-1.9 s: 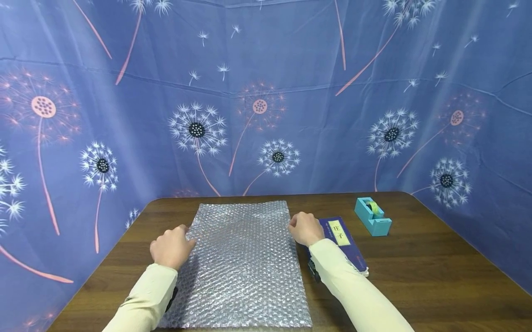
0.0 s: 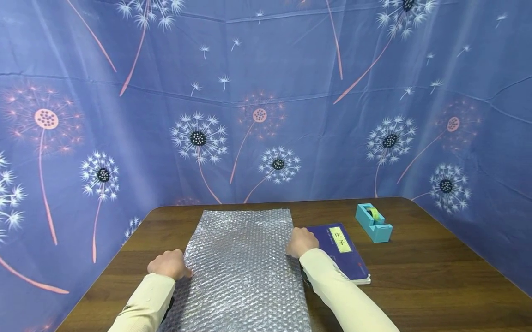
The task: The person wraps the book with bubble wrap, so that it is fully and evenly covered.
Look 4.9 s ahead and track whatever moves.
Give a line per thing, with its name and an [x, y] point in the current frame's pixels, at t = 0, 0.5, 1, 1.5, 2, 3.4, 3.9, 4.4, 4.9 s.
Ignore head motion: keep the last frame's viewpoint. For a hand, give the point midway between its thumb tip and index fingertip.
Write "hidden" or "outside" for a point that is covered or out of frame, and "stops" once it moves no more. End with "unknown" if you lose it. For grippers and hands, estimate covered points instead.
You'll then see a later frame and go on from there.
bubble wrap sheet: [240, 264] [242, 264] [241, 264] [242, 264] [251, 267] stops
left hand: [189, 273] [189, 272] [189, 270] [189, 266] [193, 256] [255, 246] [274, 250] [291, 252] [303, 256]
right hand: [296, 250] [297, 253] [297, 255] [297, 258] [300, 256] [332, 244] [340, 245] [347, 249] [350, 251]

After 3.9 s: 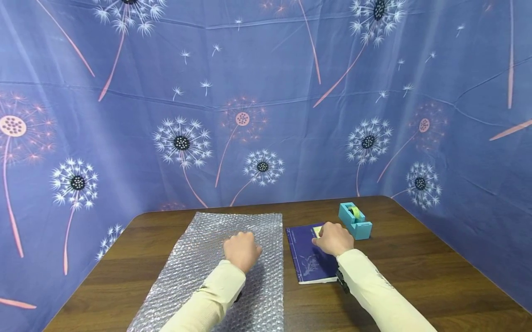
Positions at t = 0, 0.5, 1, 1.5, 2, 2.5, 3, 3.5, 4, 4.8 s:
left hand: [259, 250] [276, 252] [288, 256] [296, 260] [299, 262] [302, 261] [300, 260] [305, 259] [301, 259] [299, 256]
right hand: [323, 243] [330, 246] [333, 248] [334, 249] [335, 251] [335, 252] [336, 250] [337, 249] [332, 246] [335, 243]

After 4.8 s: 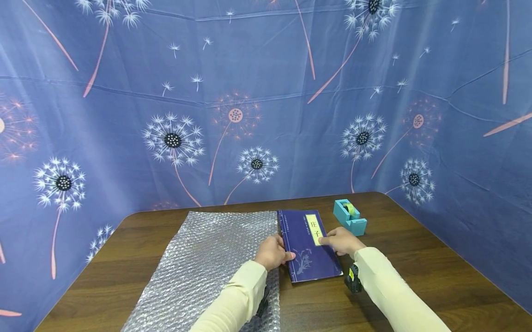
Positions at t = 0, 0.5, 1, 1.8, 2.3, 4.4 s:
blue book with yellow label: [308, 244] [307, 244] [306, 243] [292, 240] [277, 238] [226, 250]
left hand: [296, 255] [293, 252] [289, 249] [275, 247] [260, 245] unknown
right hand: [331, 240] [332, 241] [331, 241] [317, 237] [302, 236] [252, 252]

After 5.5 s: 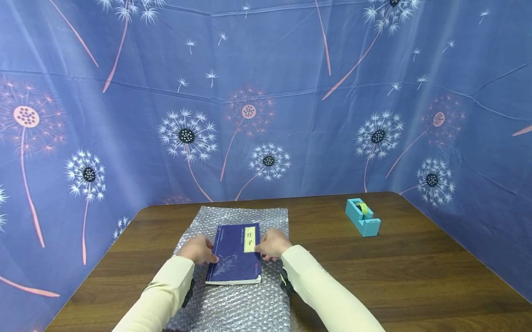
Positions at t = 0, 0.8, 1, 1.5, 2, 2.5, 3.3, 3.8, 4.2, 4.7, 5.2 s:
bubble wrap sheet: [234, 293] [236, 293] [240, 294] [248, 293] [262, 293] [275, 295] [291, 295] stops
blue book with yellow label: [236, 252] [237, 253] [240, 253] [250, 252] [263, 253] [276, 253] [287, 254] stops
left hand: [217, 259] [216, 264] [220, 263] [229, 262] [241, 263] [253, 264] [265, 260] [273, 265] [281, 275] [283, 297] [279, 308]
right hand: [262, 255] [266, 259] [269, 259] [278, 259] [291, 258] [305, 259] [318, 259] [319, 259] [315, 269] [320, 283] [326, 288]

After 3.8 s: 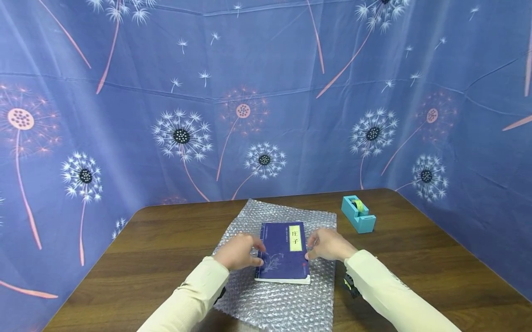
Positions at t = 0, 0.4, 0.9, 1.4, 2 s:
left hand: [268, 262] [275, 272] [277, 294] [273, 305] [272, 304]
right hand: [313, 257] [308, 267] [314, 279] [320, 285] [327, 289]

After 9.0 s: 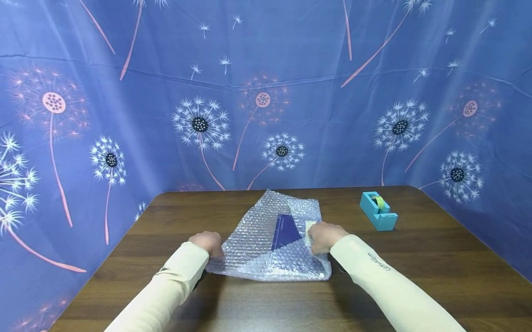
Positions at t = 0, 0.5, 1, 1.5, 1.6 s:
bubble wrap sheet: [264, 244] [267, 243] [276, 251] [293, 252] [294, 252]

